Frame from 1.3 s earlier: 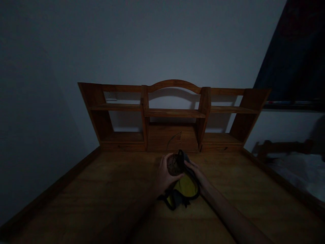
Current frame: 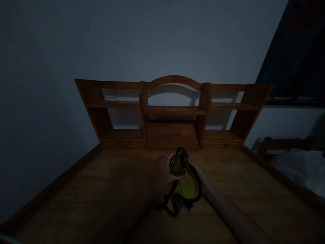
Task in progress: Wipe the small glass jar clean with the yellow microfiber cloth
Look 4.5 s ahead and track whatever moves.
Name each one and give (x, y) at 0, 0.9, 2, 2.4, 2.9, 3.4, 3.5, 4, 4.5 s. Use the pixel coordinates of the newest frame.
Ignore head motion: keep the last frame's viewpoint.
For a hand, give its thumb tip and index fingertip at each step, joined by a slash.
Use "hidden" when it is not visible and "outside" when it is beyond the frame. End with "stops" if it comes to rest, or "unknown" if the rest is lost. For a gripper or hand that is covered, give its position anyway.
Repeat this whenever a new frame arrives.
left hand: (184, 176)/(175, 155) (183, 177)/(178, 155) (182, 175)/(175, 154) (182, 172)/(175, 154) (182, 175)/(176, 156) (182, 176)/(175, 155) (182, 176)/(176, 155) (182, 176)/(174, 155) (179, 170)/(169, 152)
right hand: (186, 160)/(182, 159) (185, 159)/(182, 157) (183, 160)/(182, 157) (185, 157)/(181, 157) (187, 158)/(186, 149) (186, 162)/(181, 154) stops

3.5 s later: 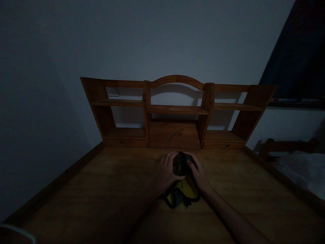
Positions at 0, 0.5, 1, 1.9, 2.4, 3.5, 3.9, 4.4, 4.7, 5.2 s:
small glass jar: (180, 165) (179, 164) (175, 160) (174, 158) (174, 157) (176, 160) (174, 159) stops
left hand: (183, 175)/(178, 154) (183, 175)/(176, 154) (181, 169)/(171, 151) (180, 165)/(168, 149) (181, 166)/(169, 148) (181, 168)/(174, 150) (181, 167)/(171, 149) stops

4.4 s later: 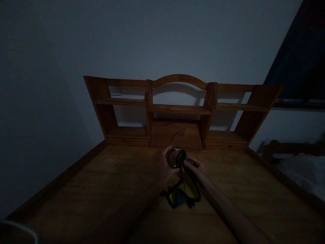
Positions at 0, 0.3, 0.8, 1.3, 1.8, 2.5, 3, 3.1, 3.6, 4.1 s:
small glass jar: (175, 157) (175, 158) (175, 157) (176, 158) (177, 159) (177, 158) (179, 160) (179, 160) (181, 164) (182, 164)
left hand: (180, 165)/(170, 148) (181, 166)/(171, 148) (182, 165)/(171, 148) (182, 166)/(173, 148) (183, 168)/(175, 148) (183, 167)/(173, 148) (185, 170)/(176, 149) (186, 171)/(176, 150) (187, 175)/(179, 154) (187, 175)/(179, 154)

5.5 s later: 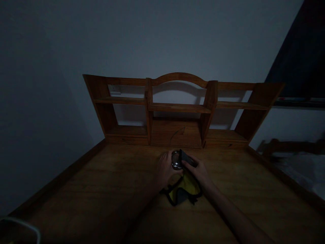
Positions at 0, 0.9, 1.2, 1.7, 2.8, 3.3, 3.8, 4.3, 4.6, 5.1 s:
left hand: (183, 170)/(176, 152) (181, 170)/(181, 155) (179, 165)/(180, 155) (181, 169)/(178, 153) (183, 169)/(178, 150) (182, 165)/(179, 149) (176, 168)/(186, 153) (185, 172)/(184, 152) (186, 171)/(178, 149) (183, 170)/(176, 149)
right hand: (183, 162)/(184, 155) (184, 160)/(188, 160) (188, 158)/(186, 155) (182, 165)/(185, 153) (187, 158)/(186, 153) (181, 166)/(187, 154) (186, 160)/(191, 159) (190, 156)/(189, 154) (189, 156)/(187, 153) (182, 164)/(185, 156)

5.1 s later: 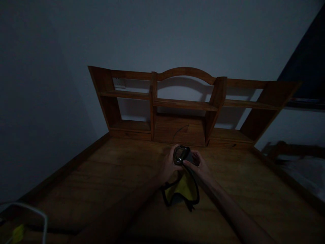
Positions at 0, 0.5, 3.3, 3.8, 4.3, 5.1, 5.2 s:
small glass jar: (180, 155) (185, 157) (191, 167) (184, 158) (180, 155) (183, 159) (183, 159)
left hand: (185, 167)/(179, 146) (183, 163)/(187, 149) (190, 172)/(197, 155) (183, 166)/(184, 146) (184, 165)/(177, 147) (189, 171)/(184, 148) (189, 173)/(185, 149)

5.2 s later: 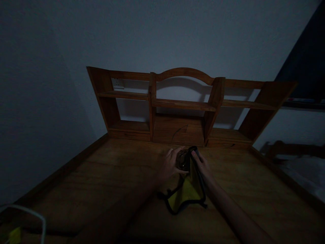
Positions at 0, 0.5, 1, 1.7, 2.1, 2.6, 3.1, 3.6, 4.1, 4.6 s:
small glass jar: (182, 159) (182, 163) (180, 157) (181, 158) (182, 159) (183, 161) (180, 154) (178, 154) (182, 157) (184, 163)
yellow and gray microfiber cloth: (189, 184) (188, 184) (187, 182) (188, 183) (190, 182) (189, 180) (186, 178) (188, 181) (189, 180) hidden
left hand: (188, 173)/(184, 149) (179, 169)/(188, 152) (181, 161)/(183, 151) (187, 169)/(180, 149) (188, 171)/(182, 149) (181, 168)/(187, 151) (182, 160)/(183, 147) (183, 162)/(177, 146) (186, 167)/(182, 146) (180, 168)/(190, 151)
right hand: (193, 152)/(189, 150) (185, 159)/(187, 153) (181, 163)/(187, 150) (189, 157)/(187, 152) (193, 155)/(190, 159) (190, 155)/(188, 151) (181, 163)/(188, 148) (187, 158)/(188, 150) (193, 154)/(190, 151) unknown

